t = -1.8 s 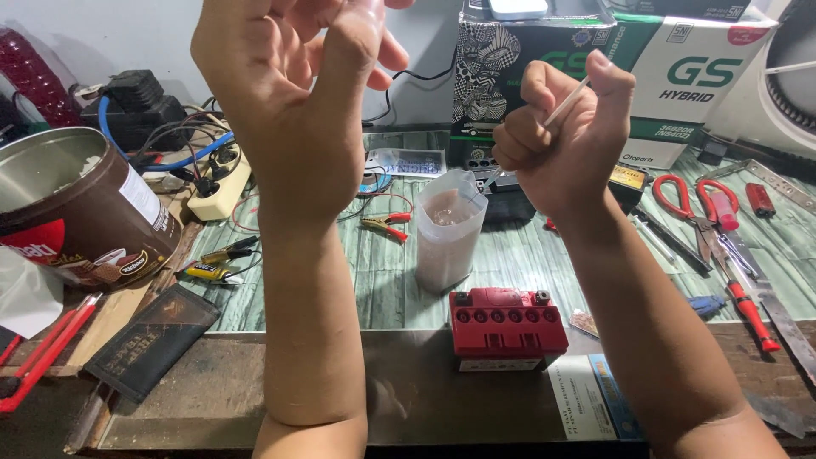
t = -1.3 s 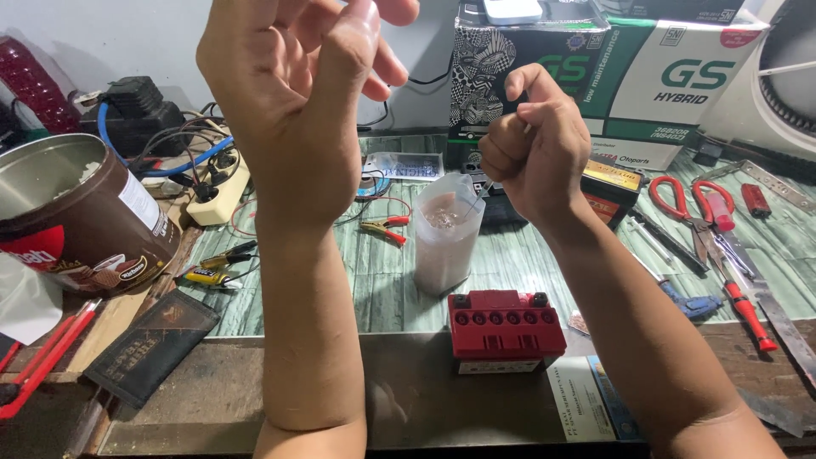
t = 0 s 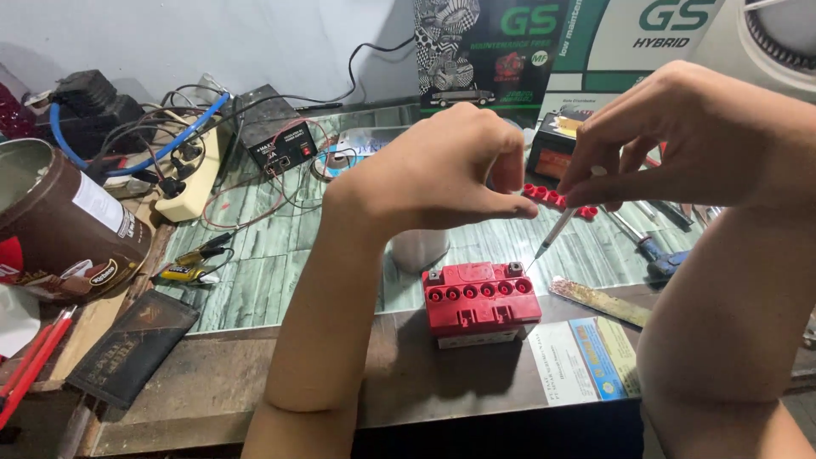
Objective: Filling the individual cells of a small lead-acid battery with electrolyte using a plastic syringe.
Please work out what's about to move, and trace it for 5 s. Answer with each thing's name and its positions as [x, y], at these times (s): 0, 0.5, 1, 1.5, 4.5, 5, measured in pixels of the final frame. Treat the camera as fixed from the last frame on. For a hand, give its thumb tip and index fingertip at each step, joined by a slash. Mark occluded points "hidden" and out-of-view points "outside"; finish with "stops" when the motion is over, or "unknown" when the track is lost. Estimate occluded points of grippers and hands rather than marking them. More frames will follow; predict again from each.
thin plastic syringe: [566, 217] [528, 230] [519, 257] stops
left hand: [534, 220]/[498, 202] [504, 205]/[469, 197] [492, 209]/[463, 198] [526, 268]/[495, 240] [527, 244]/[510, 233] [525, 243]/[511, 232]
right hand: [576, 203]/[568, 200] [525, 222]/[529, 224] [527, 247]/[525, 236] [534, 243]/[530, 244] unknown

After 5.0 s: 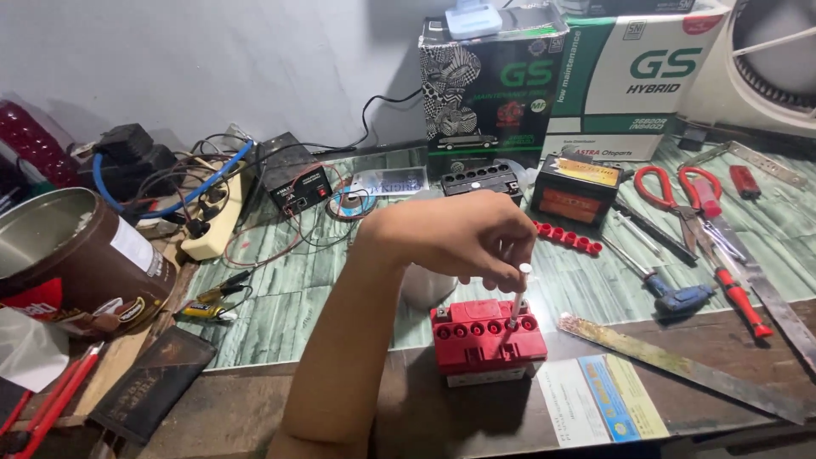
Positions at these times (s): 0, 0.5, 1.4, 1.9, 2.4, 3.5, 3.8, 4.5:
thin plastic syringe: [519, 297] [517, 307] [517, 314] [515, 311] [517, 316] [514, 309] stops
left hand: [524, 283]/[511, 272] [521, 296]/[503, 284] [521, 307]/[504, 301] [519, 303]/[501, 298] [521, 309]/[500, 302] [511, 302]/[498, 304] [510, 304]/[493, 303] [511, 308]/[499, 295]

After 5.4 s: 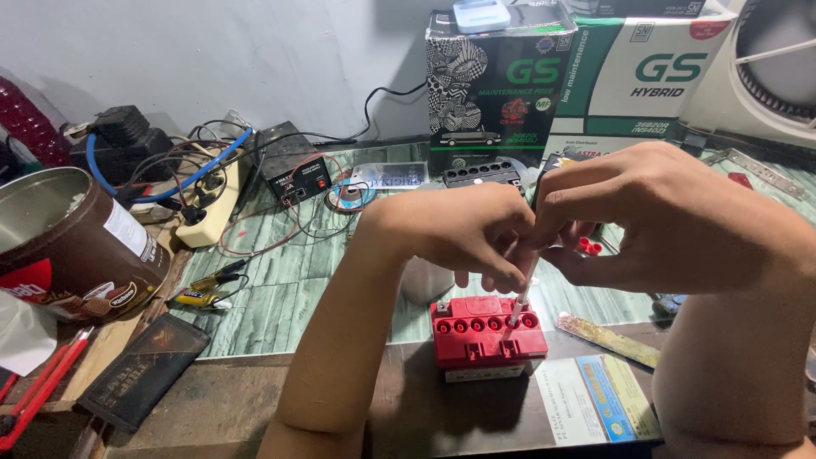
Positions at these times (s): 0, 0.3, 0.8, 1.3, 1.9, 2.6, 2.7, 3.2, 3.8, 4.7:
thin plastic syringe: [525, 284] [524, 287] [529, 283] [534, 215] [423, 98] [420, 115] [424, 123] [427, 137] [430, 147] [542, 249]
left hand: [523, 288]/[512, 285] [519, 288]/[514, 290] [522, 292]/[514, 292] [535, 242]/[527, 243] [429, 96]/[408, 78] [420, 117]/outside [425, 123]/[432, 12] [426, 129]/[446, 70] [437, 134]/[438, 129] [557, 226]/[561, 182]
right hand: [546, 254]/[540, 254] [557, 241]/[555, 242] [556, 230]/[568, 229] [568, 178]/[571, 149] [614, 152]/[634, 85] [596, 172]/[599, 121] [594, 176]/[597, 123] [589, 186]/[586, 137] [584, 196]/[585, 159] [559, 241]/[557, 218]

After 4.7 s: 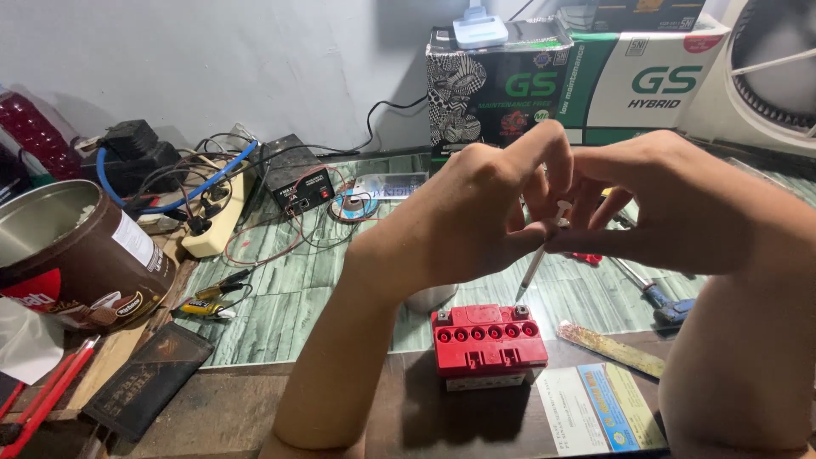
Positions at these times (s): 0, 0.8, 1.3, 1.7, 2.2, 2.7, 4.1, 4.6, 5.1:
thin plastic syringe: [539, 255] [528, 271] [520, 275] [523, 272] [500, 306] [502, 309] [503, 292] [508, 294] [510, 296]
left hand: [553, 232]/[555, 189] [531, 244]/[526, 208] [528, 244]/[517, 215] [523, 238]/[513, 212] [475, 274]/[466, 247] [485, 331]/[466, 302] [513, 314]/[504, 309] stops
right hand: [556, 247]/[554, 224] [548, 248]/[544, 238] [564, 243]/[558, 247] [567, 244]/[565, 250] [520, 287]/[546, 284] [511, 295]/[550, 282] [510, 283]/[549, 282] [517, 284]/[552, 279] [529, 279]/[552, 280]

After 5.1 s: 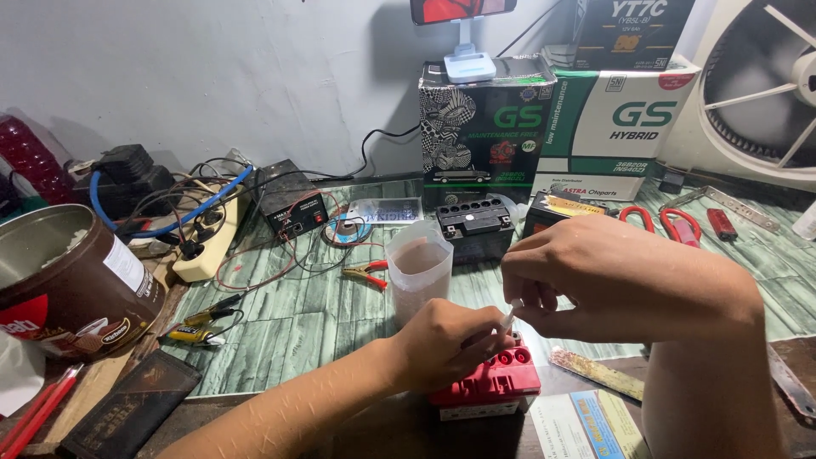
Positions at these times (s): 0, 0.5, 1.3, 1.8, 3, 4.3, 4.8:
thin plastic syringe: [505, 324] [505, 327] [507, 327] [508, 326] [512, 325] [589, 217] [591, 213]
right hand: [523, 307]/[544, 308] [532, 308]/[548, 310] [533, 307]/[546, 311] [530, 290]/[546, 294] [544, 295]/[538, 286] [579, 241]/[583, 214] [584, 238]/[585, 212]

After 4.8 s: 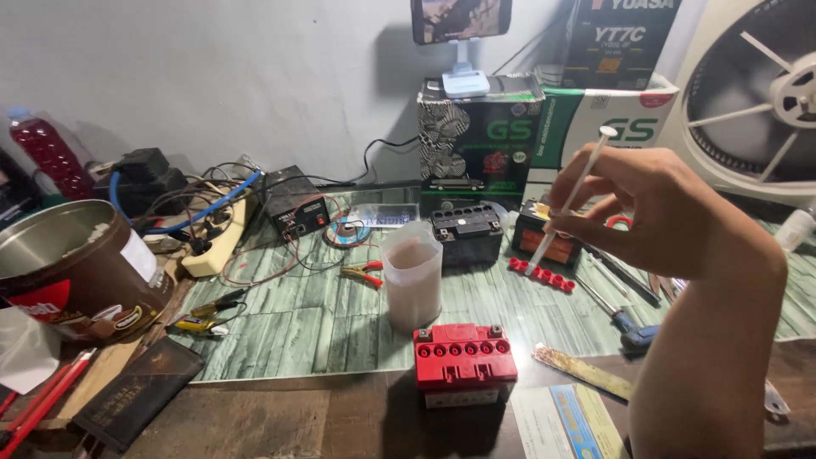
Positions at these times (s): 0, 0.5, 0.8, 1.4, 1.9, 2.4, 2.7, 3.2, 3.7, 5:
thin plastic syringe: [565, 209] [523, 194] [454, 176] [439, 181] [431, 185] [429, 185] [429, 186] [426, 195] [436, 202] [468, 295]
right hand: [559, 232]/[559, 209] [507, 213]/[513, 188] [450, 185]/[485, 110] [438, 191]/[481, 116] [458, 184]/[468, 143] [453, 210]/[452, 183] [458, 229]/[456, 211] [450, 238]/[455, 219] [447, 243]/[455, 217] [465, 318]/[456, 318]

